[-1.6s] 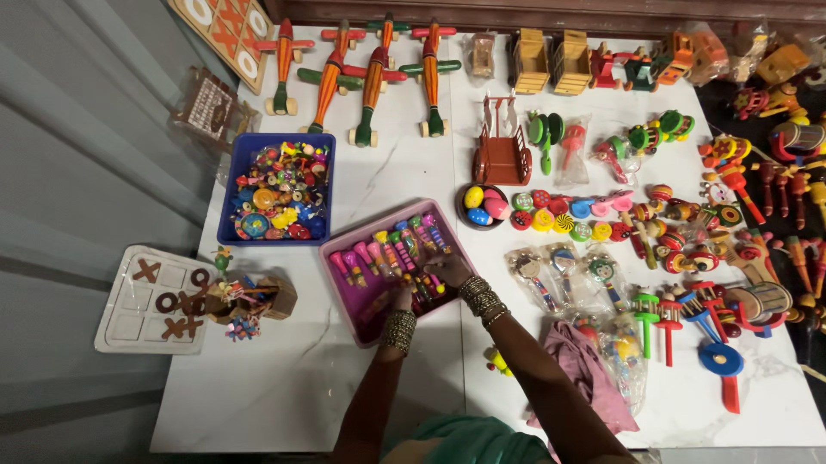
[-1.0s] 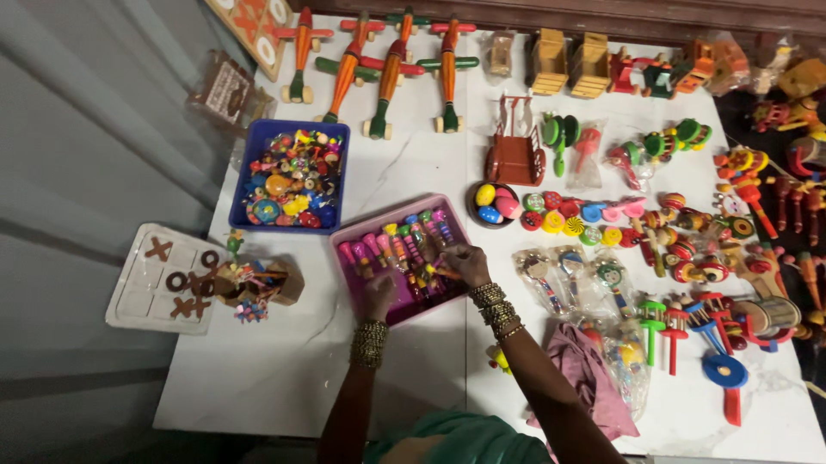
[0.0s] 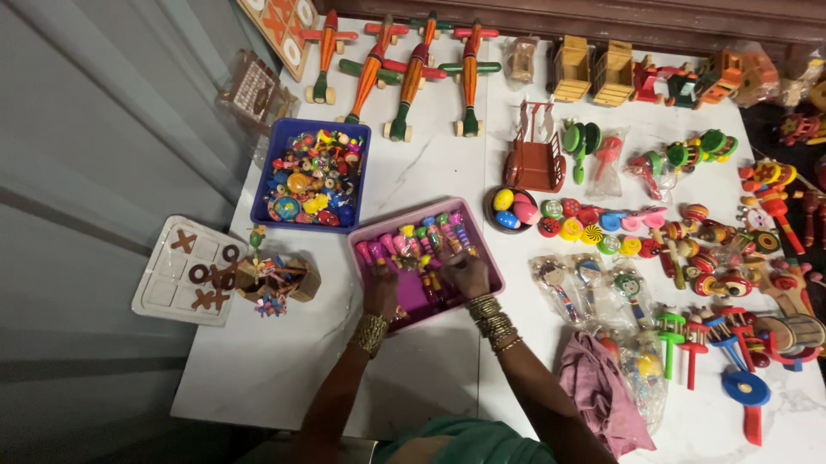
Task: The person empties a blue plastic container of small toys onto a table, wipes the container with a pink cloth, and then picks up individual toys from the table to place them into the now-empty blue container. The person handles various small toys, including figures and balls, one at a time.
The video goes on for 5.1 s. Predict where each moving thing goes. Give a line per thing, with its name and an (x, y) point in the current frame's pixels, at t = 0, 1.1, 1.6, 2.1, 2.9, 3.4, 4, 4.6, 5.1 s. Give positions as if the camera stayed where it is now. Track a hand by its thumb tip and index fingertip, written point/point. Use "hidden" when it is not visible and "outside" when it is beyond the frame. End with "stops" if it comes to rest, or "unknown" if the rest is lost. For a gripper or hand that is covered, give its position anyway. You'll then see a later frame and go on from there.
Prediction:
pink tray of colorful stick toys: (426, 262) (436, 249) (440, 250) (440, 250) (440, 250) (440, 250) (440, 250) (421, 262) (425, 259)
left hand: (403, 276)/(404, 270) (375, 232)/(382, 222) (421, 262)/(425, 251) (444, 288)/(450, 257) (478, 302)/(489, 265) (465, 308)/(470, 263) (480, 304)/(500, 274) (383, 258)/(381, 231) (378, 295)/(381, 273)
right hand: (438, 261)/(444, 260) (404, 253)/(410, 252) (454, 240)/(450, 240) (512, 243)/(508, 242) (556, 325)/(551, 321) (484, 275)/(484, 269) (526, 281)/(522, 276) (458, 294)/(455, 258) (432, 286)/(434, 276)

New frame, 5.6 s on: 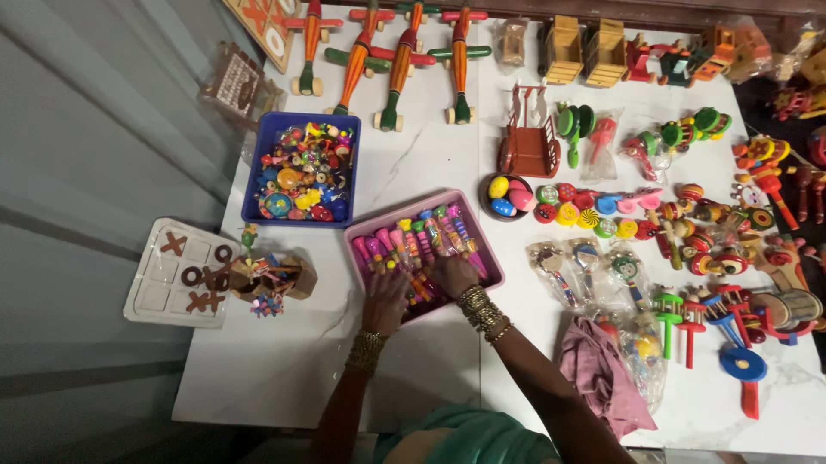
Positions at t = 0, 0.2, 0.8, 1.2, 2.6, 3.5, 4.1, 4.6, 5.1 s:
pink cloth: (605, 376) (605, 376) (605, 376) (605, 376) (605, 376) (590, 405) (548, 392) (526, 372) (520, 370)
small yellow toy figure: (521, 360) (521, 360) (521, 360) (517, 342) (378, 272) (425, 211) stops
left hand: (408, 299)/(412, 270) (423, 308)/(425, 280) (447, 320)/(456, 301) (476, 350)/(486, 329) (376, 296)/(364, 279) (379, 289)/(354, 286) (375, 299)/(369, 304) (387, 289)/(385, 295) (412, 301)/(399, 308)
right hand: (423, 269)/(432, 268) (443, 273)/(446, 269) (512, 360)/(520, 322) (497, 333)/(507, 317) (365, 297)/(360, 271) (560, 365)/(594, 344) (506, 357)/(529, 322) (483, 345)/(500, 313) (483, 342)/(500, 315)

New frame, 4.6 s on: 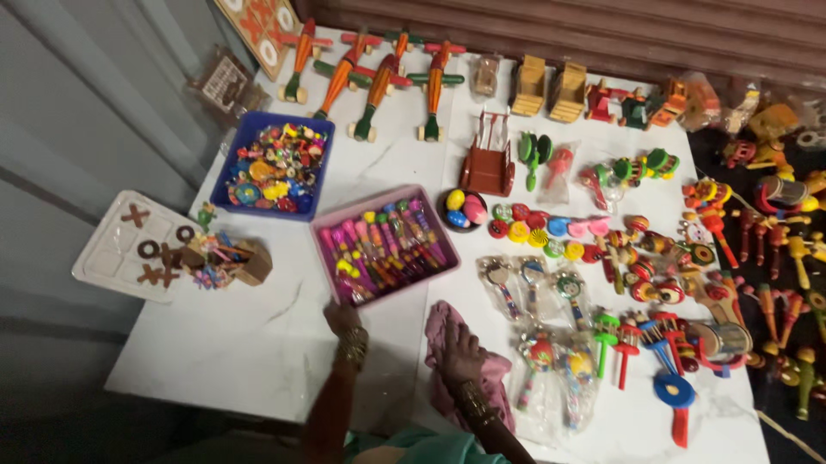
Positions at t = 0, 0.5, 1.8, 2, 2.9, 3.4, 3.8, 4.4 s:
blue plastic container: (274, 166) (274, 166) (274, 166) (274, 166) (275, 165) (285, 159) (334, 174) (409, 275)
pink cloth: (465, 367) (462, 368) (459, 347) (459, 342) (444, 321) (450, 329) (458, 353) (458, 372)
pink tray of colorful stick toys: (385, 246) (381, 251) (388, 174) stops
heap of small colorful toys: (274, 169) (274, 169) (274, 169) (274, 169) (277, 167) (286, 160) (336, 175) (408, 275)
left hand: (340, 275)/(339, 284) (367, 295)/(356, 303) (382, 212)/(364, 208) (347, 208)/(341, 205) (278, 189)/(285, 199) (296, 194)/(298, 192) (331, 237)/(320, 215) (366, 313)/(348, 274)
right hand: (432, 344)/(451, 313) (433, 343)/(452, 317) (434, 341)/(452, 314) (434, 340)/(452, 313) (433, 332)/(451, 307) (435, 332)/(451, 308) (437, 335)/(453, 309) (461, 280)/(458, 277)

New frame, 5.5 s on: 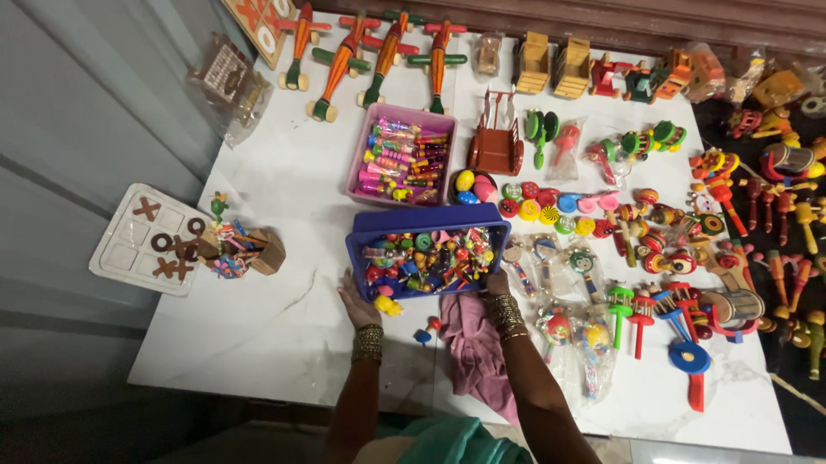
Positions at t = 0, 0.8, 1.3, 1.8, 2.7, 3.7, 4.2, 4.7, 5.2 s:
blue plastic container: (429, 251) (434, 243) (435, 233) (432, 261) (417, 291) (457, 251) (467, 234) (480, 225) (447, 210)
heap of small colorful toys: (426, 262) (424, 269) (421, 270) (417, 300) stops
left hand: (332, 277)/(343, 256) (356, 252)/(364, 241) (370, 260)/(359, 236) (354, 277)/(350, 260) (369, 286)/(368, 274) (380, 274)/(358, 247) (375, 266)/(354, 243) (383, 240)/(355, 212) (382, 206)/(379, 192)
right hand: (476, 266)/(473, 253) (468, 259)/(478, 236) (486, 238)/(493, 211) (499, 261)/(498, 244) (464, 326)/(488, 293) (523, 268)/(517, 264) (531, 252)/(524, 245) (548, 243)/(531, 245) (535, 253)/(546, 238)

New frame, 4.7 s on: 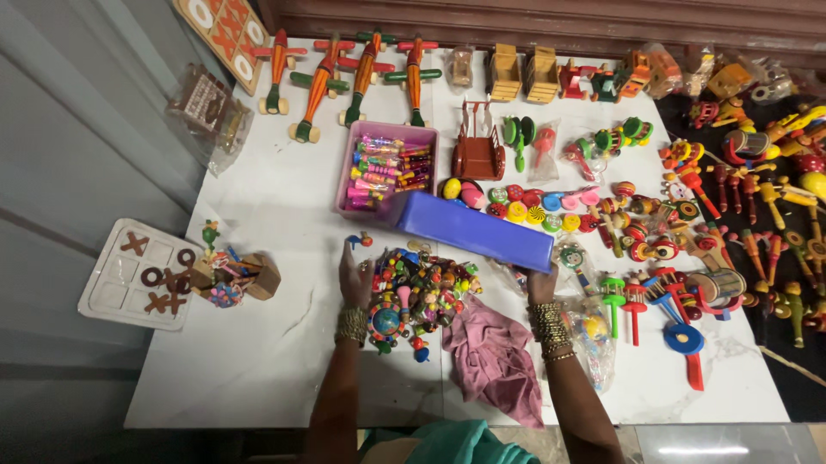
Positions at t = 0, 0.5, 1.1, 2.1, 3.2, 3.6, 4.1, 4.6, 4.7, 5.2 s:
blue plastic container: (470, 231) (437, 218) (401, 208) (471, 226) (400, 72) (371, 62) (345, 70) (321, 188) (344, 216) (408, 335)
pink cloth: (493, 360) (493, 360) (509, 364) (440, 243) (772, 142) (755, 96) (394, 273) (554, 143) (436, 201) (433, 403)
left hand: (377, 254)/(346, 229) (373, 220)/(369, 207) (345, 243)/(339, 228) (396, 233)/(394, 223) (368, 119)/(321, 87) (335, 113)/(294, 68) (297, 140)/(252, 119) (303, 252)/(240, 242) (321, 273)/(263, 262) (377, 372)/(303, 355)
right hand: (537, 242)/(521, 245) (525, 253)/(534, 237) (512, 343)/(506, 321) (398, 233)/(392, 201) (531, 179)/(551, 150) (710, 84)/(767, 59) (421, 279)/(409, 254) (573, 115)/(588, 76) (460, 172)/(490, 114) (410, 333)/(411, 283)

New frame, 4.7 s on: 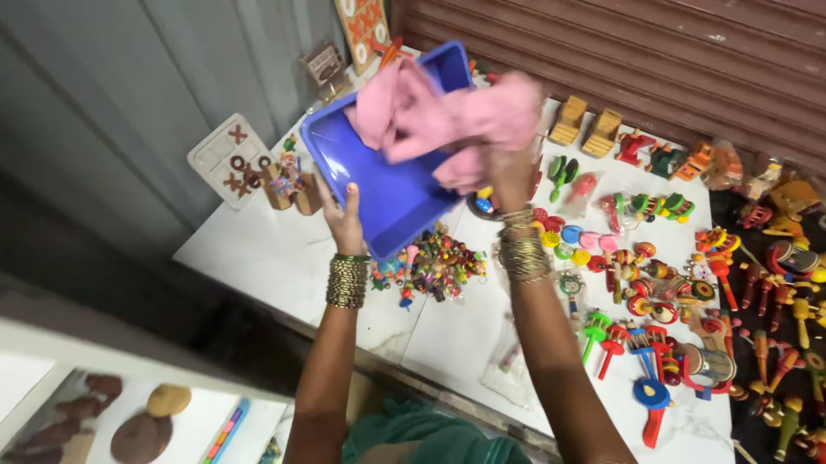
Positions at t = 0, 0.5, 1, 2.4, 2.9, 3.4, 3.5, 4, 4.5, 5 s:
blue plastic container: (387, 155) (397, 245) (378, 300) (513, 421) (515, 435) (526, 454) (505, 458) outside (552, 460) (530, 429)
pink cloth: (445, 122) (404, 271) hidden hidden outside outside outside outside outside (669, 447)
left hand: (355, 185)/(318, 168) (364, 262)/(318, 225) (342, 292)/(302, 244) (476, 401)/(467, 355) (490, 413)/(501, 369) (529, 415)/(548, 365) (511, 425)/(535, 377) (519, 418)/(543, 363) (512, 417)/(530, 372) (459, 390)/(459, 341)
right hand: (481, 140)/(520, 109) (402, 272)/(418, 233) (587, 411)/(652, 395) unknown

